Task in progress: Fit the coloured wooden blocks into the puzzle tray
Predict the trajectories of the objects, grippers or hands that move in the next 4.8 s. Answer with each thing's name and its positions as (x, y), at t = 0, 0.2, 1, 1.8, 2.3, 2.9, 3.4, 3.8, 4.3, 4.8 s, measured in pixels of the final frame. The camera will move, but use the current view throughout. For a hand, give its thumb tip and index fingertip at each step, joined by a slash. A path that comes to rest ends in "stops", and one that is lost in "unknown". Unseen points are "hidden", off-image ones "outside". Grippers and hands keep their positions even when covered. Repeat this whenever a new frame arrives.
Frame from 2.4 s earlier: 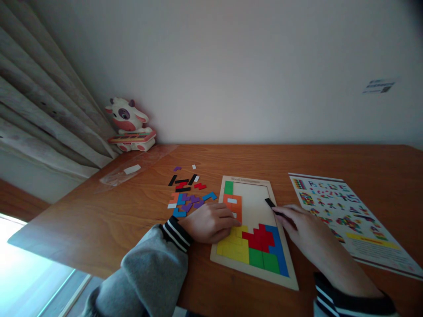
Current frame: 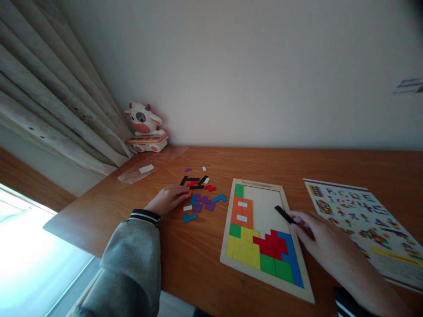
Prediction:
black bar block: (284, 214) (283, 214) (265, 213) (257, 210) (238, 180) (241, 188) (239, 185) stops
orange U-shaped block: hidden hidden (267, 224) (269, 211) (273, 194) (259, 188) (259, 192) (249, 190) stops
left hand: (189, 196)/(192, 193) (187, 190)/(190, 191) (260, 214)/(262, 220) (254, 210)/(249, 207) (233, 177)/(234, 184) (236, 187)/(238, 190) (234, 184)/(236, 187) stops
right hand: (295, 224)/(287, 216) (295, 225)/(286, 216) (267, 229)/(263, 226) (275, 219)/(269, 217) (278, 197)/(270, 191) (265, 184)/(264, 180) (262, 187)/(259, 187) (252, 188)/(248, 186) (252, 198)/(243, 193) (254, 198)/(246, 189)

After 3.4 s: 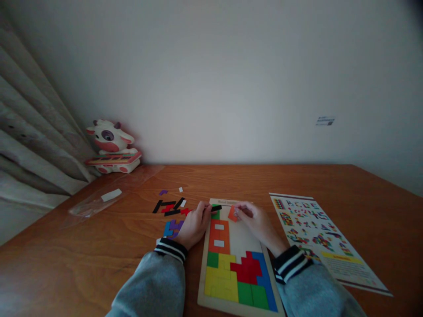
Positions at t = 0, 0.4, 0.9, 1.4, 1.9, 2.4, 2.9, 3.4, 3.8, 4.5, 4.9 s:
black bar block: (215, 208) (213, 207) (213, 207) (214, 209) (214, 209) (218, 220) (228, 219) (230, 219) (231, 220) (229, 220) (227, 220)
orange U-shaped block: (233, 214) (225, 212) stops
left hand: (210, 207)/(212, 210) (208, 206)/(210, 210) (207, 206)/(209, 211) (208, 207)/(210, 212) (209, 207)/(211, 211) (218, 219)/(221, 218) (217, 225)/(224, 220) (222, 232)/(229, 227) (221, 232)/(229, 227) (225, 235)/(228, 231) (223, 232)/(226, 232)
right hand: (236, 208)/(234, 207) (228, 209)/(224, 207) (228, 220)/(220, 215) (230, 220)/(222, 211) (228, 220)/(226, 214) (227, 221)/(224, 219) (233, 216)/(230, 216) (233, 217)/(230, 218) (235, 217)/(231, 218) (235, 219)/(230, 218) (241, 212)/(235, 209)

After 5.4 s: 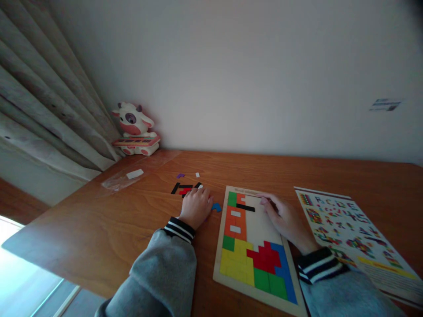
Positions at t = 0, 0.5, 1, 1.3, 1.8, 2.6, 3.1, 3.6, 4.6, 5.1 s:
red zigzag block: (213, 199) (225, 203) (240, 208) (254, 214) (253, 200) (262, 198) (262, 198) (257, 214) (253, 234) (253, 238)
small purple block: hidden hidden hidden hidden hidden (195, 209) (196, 206) (199, 209) (243, 207) (245, 210)
left hand: (211, 198)/(209, 198) (212, 195)/(210, 197) (235, 208)/(239, 202) (243, 218)/(247, 213) (227, 207)/(236, 204) (198, 212)/(203, 205) (200, 209)/(203, 204) (208, 212)/(209, 206) (248, 213)/(241, 206) (248, 214)/(243, 208)
right hand: (264, 200)/(258, 197) (268, 194)/(264, 191) (252, 208)/(248, 202) (244, 217)/(242, 212) (257, 203)/(254, 201) (266, 200)/(263, 198) (265, 199)/(262, 195) (260, 214)/(255, 205) (255, 236)/(249, 227) (257, 232)/(247, 227)

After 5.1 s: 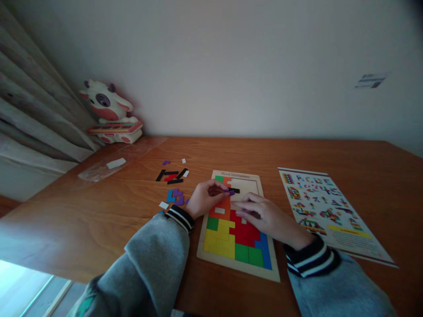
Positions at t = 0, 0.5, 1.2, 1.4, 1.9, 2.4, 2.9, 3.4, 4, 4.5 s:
small purple block: (229, 192) (234, 199) (247, 189) (250, 185) (252, 184) (249, 188) (236, 196) (232, 197) (242, 208) (231, 193)
red zigzag block: (170, 178) (170, 178) (170, 178) (170, 178) (171, 177) (171, 177) (236, 203) (241, 200) (252, 189) (245, 197)
left hand: (231, 196)/(226, 191) (236, 204)/(233, 197) (231, 218)/(241, 218) (197, 181)/(201, 177) (170, 177)/(171, 175) (177, 176)/(178, 172) (238, 206)/(239, 207) (236, 209)/(238, 205) (234, 217)/(248, 214) (227, 202)/(236, 196)
right hand: (239, 211)/(230, 208) (240, 198)/(237, 197) (251, 188)/(248, 186) (254, 186)/(251, 183) (257, 183)/(253, 182) (253, 187)/(250, 185) (241, 196)/(238, 194) (246, 194)/(243, 197) (254, 187)/(251, 184) (246, 200)/(243, 194)

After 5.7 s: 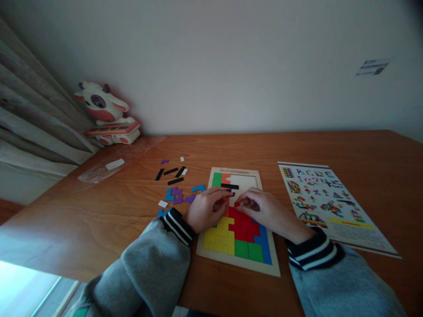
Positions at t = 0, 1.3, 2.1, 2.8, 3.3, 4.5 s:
small purple block: (176, 191) (176, 191) (176, 191) (183, 186) stops
left hand: (227, 202)/(235, 196) (226, 202)/(235, 199) (214, 197)/(221, 190) (200, 197)/(199, 199) (199, 193)/(198, 193) (177, 178)/(174, 171)
right hand: (237, 207)/(237, 206) (237, 198)/(233, 195) (244, 190)/(240, 184) (246, 189)/(241, 183) stops

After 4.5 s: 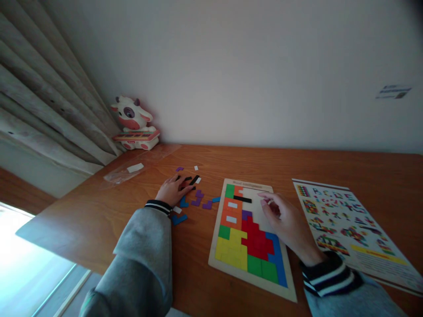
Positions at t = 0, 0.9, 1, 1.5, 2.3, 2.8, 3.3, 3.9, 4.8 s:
bunch of black bar blocks: (183, 182) (188, 185) (187, 186) (187, 186) (189, 186) (191, 188) (188, 189) (194, 190) (185, 189)
black bar block: (194, 180) (209, 179) stops
left hand: (192, 186)/(188, 178) (189, 183)/(192, 181) (191, 185)/(193, 182) (193, 186)/(194, 182) (194, 186)/(196, 184) (196, 188)/(199, 185) (187, 191)/(194, 187) (198, 190)/(203, 188) (188, 189)/(192, 186)

